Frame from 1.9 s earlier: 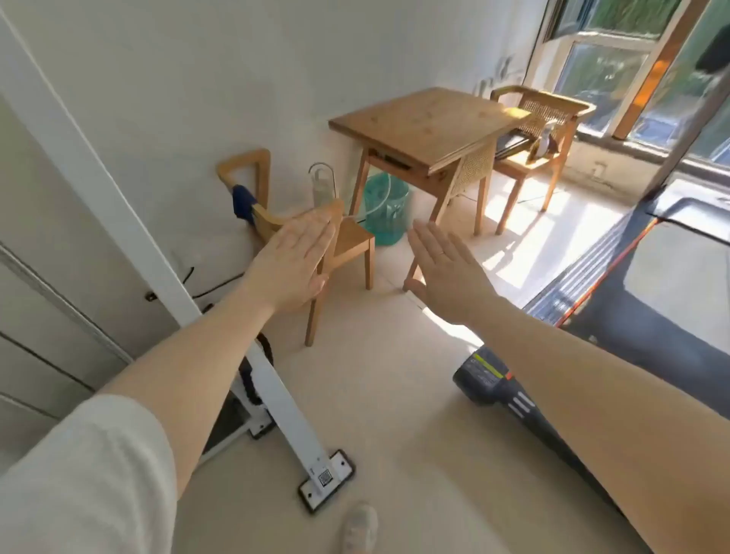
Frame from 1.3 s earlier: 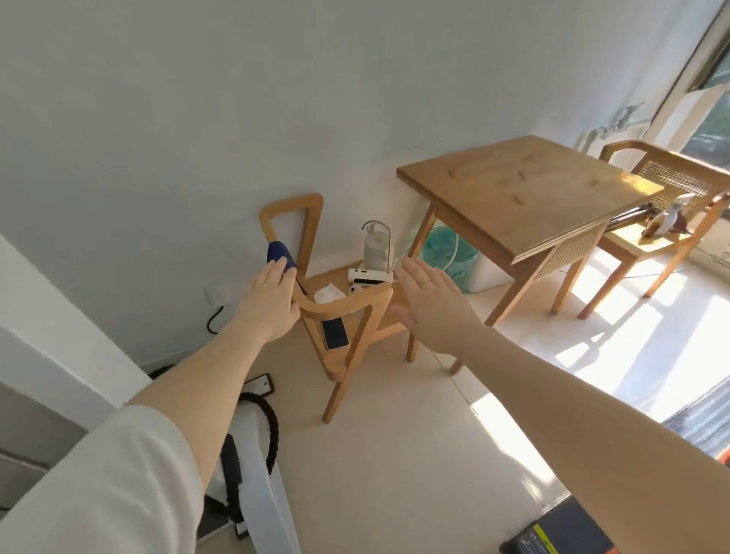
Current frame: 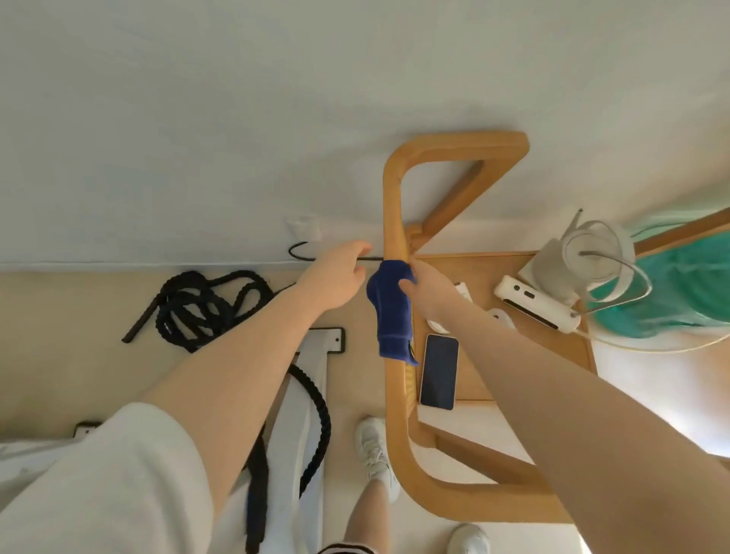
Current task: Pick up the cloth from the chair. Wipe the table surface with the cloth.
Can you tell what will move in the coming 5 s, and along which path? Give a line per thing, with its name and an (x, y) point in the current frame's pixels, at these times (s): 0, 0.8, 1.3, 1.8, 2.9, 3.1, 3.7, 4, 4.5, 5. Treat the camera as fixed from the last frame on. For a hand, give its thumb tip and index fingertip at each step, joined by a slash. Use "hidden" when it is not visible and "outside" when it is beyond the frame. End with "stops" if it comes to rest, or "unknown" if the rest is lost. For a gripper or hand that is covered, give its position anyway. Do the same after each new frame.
blue cloth: (391, 308) outside outside outside outside outside outside outside outside outside
left hand: (361, 265)/(369, 240) outside outside outside outside outside outside outside outside outside
right hand: (401, 281)/(403, 268) outside outside outside outside outside outside outside outside outside

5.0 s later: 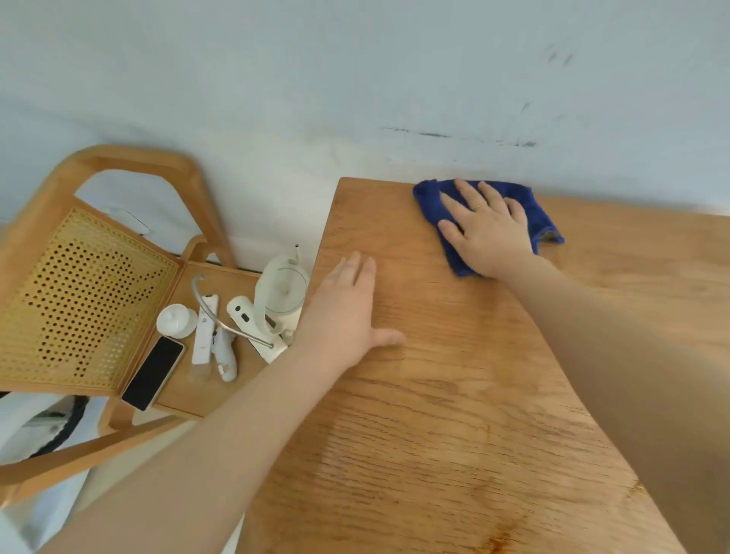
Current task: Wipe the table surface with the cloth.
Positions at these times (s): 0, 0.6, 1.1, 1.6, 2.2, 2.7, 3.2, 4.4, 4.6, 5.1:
blue cloth: (484, 219) (503, 211) (515, 248) (535, 310) (557, 305) (587, 247) (616, 224) (662, 247) (669, 302) (681, 261)
left hand: (407, 329)/(372, 243) (466, 361)/(395, 263) (469, 359)/(399, 261) (467, 359)/(395, 262) (471, 358)/(397, 263) (471, 351)/(425, 274) (594, 369)/(504, 265) (594, 365)/(505, 265) (600, 367)/(507, 266) (595, 362)/(507, 264)
right hand: (442, 220)/(440, 194) (466, 214)/(457, 189) (470, 256)/(462, 229) (491, 324)/(476, 289) (506, 306)/(505, 276) (540, 248)/(538, 221) (573, 231)/(567, 203) (613, 252)/(609, 221) (621, 314)/(605, 281) (624, 261)/(623, 232)

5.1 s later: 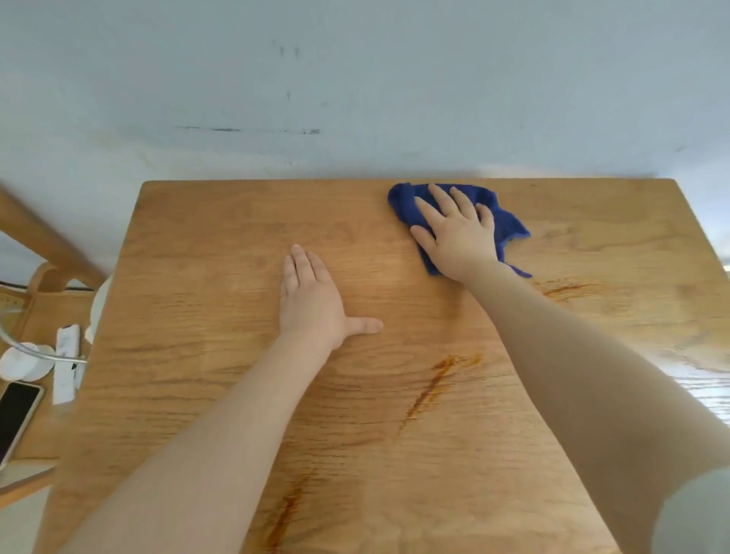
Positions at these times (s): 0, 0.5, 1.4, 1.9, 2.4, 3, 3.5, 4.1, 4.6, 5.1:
blue cloth: (455, 222) (463, 216) (528, 258) (539, 247) (551, 243) (565, 254) (590, 236) (621, 231) (632, 197) (660, 205)
left hand: (385, 320)/(307, 245) (386, 318)/(327, 237) (503, 319)/(424, 244) (505, 319)/(425, 243) (505, 320)/(425, 244) (508, 319)/(426, 246) (565, 323)/(516, 234) (580, 339)/(525, 244) (612, 303)/(579, 230) (643, 346)/(585, 246)
right hand: (413, 228)/(415, 202) (426, 222)/(418, 199) (505, 281)/(476, 260) (509, 268)/(488, 249) (518, 259)/(496, 236) (531, 260)/(514, 237) (555, 233)/(547, 211) (586, 236)/(576, 212) (604, 204)/(591, 179) (637, 213)/(623, 188)

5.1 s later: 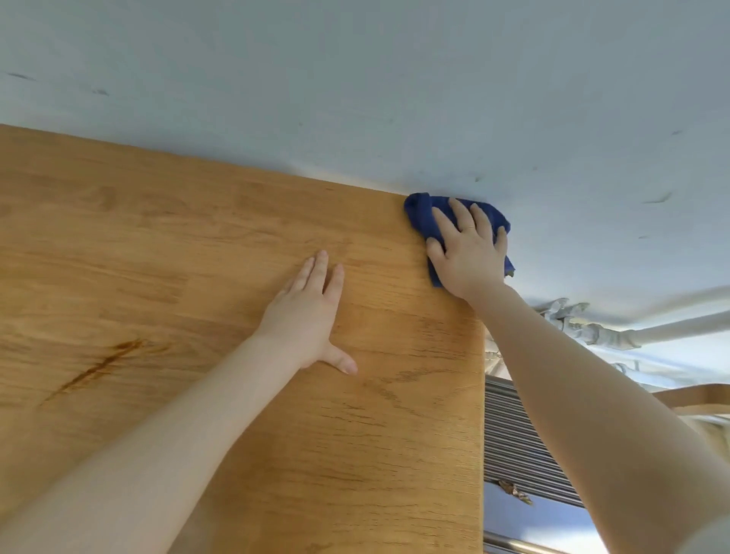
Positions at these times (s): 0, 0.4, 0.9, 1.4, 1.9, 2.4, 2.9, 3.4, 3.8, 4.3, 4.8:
blue cloth: (460, 233) (450, 299) (436, 365) (426, 386) (393, 390) (364, 383) (332, 371) (304, 349) (288, 282) (273, 278) (258, 278)
left hand: (360, 371)/(341, 257) (362, 368)/(341, 256) (359, 369)/(340, 256) (349, 380)/(330, 269) (287, 408)/(251, 284) (285, 409)/(225, 293) (284, 405)/(225, 291) (238, 389)/(207, 279) (183, 401)/(151, 288) (160, 405)/(115, 287) (158, 406)/(117, 287)
right hand: (432, 237)/(432, 210) (422, 317)/(417, 285) (398, 377)/(386, 351) (380, 398)/(377, 365) (350, 406)/(343, 377) (319, 400)/(315, 368) (289, 391)/(288, 361) (254, 364)/(259, 334) (239, 287)/(242, 258) (224, 286)/(234, 258) (211, 286)/(221, 258)

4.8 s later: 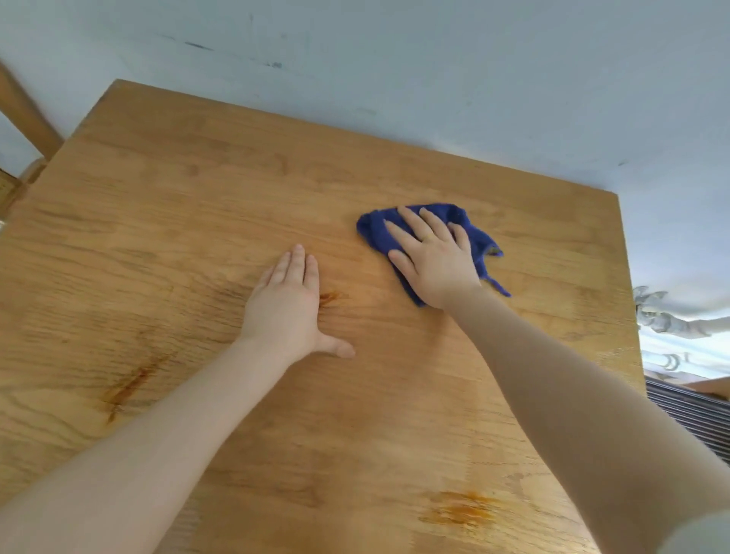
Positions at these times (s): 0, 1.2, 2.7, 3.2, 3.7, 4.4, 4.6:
blue cloth: (429, 243) (384, 248) (325, 298) (290, 303) (283, 290) (238, 283) (253, 220)
left hand: (361, 351)/(311, 244) (275, 358)/(252, 241) (273, 355)/(250, 243) (211, 352)/(223, 250) (168, 335)/(168, 215) (168, 329)/(151, 215) (168, 331)/(153, 217)
right hand: (390, 248)/(386, 225) (341, 238)/(347, 214) (285, 323)/(281, 305) (233, 321)/(241, 287) (236, 291)/(244, 263) (183, 293)/(197, 269) (207, 213)/(215, 191)

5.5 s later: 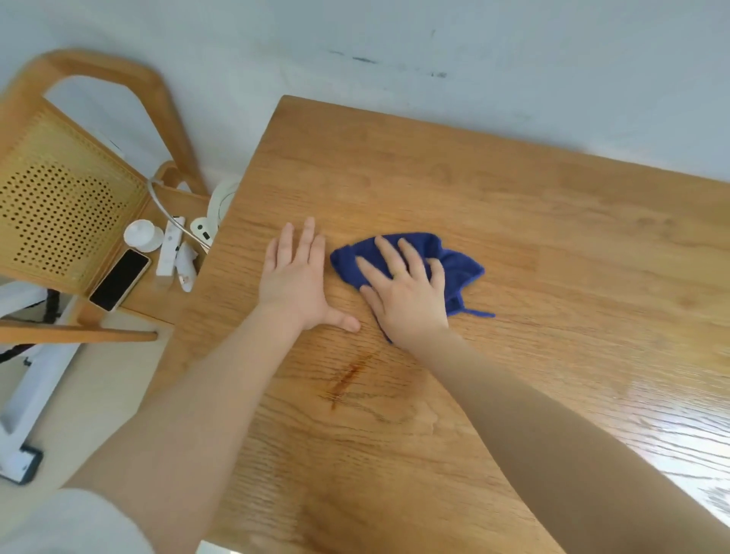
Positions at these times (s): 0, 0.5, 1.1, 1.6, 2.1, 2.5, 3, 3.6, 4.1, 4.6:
blue cloth: (406, 274) (375, 250) (339, 255) (315, 239) (273, 217) (288, 214) (286, 232) (278, 290) (250, 301) (300, 305)
left hand: (362, 325)/(321, 222) (317, 315)/(291, 221) (264, 305)/(258, 210) (260, 295)/(248, 202) (219, 316)/(224, 249) (221, 310)/(227, 257) (216, 312)/(227, 263) (212, 384)/(189, 292) (213, 376)/(192, 307) (215, 375)/(187, 303)
right hand: (364, 285)/(361, 262) (333, 255)/(336, 224) (294, 257)/(303, 232) (274, 241)/(284, 214) (230, 219)/(241, 197) (251, 214)/(260, 191) (245, 229)/(255, 206) (221, 295)/(243, 265) (203, 311)/(203, 280) (255, 308)/(260, 275)

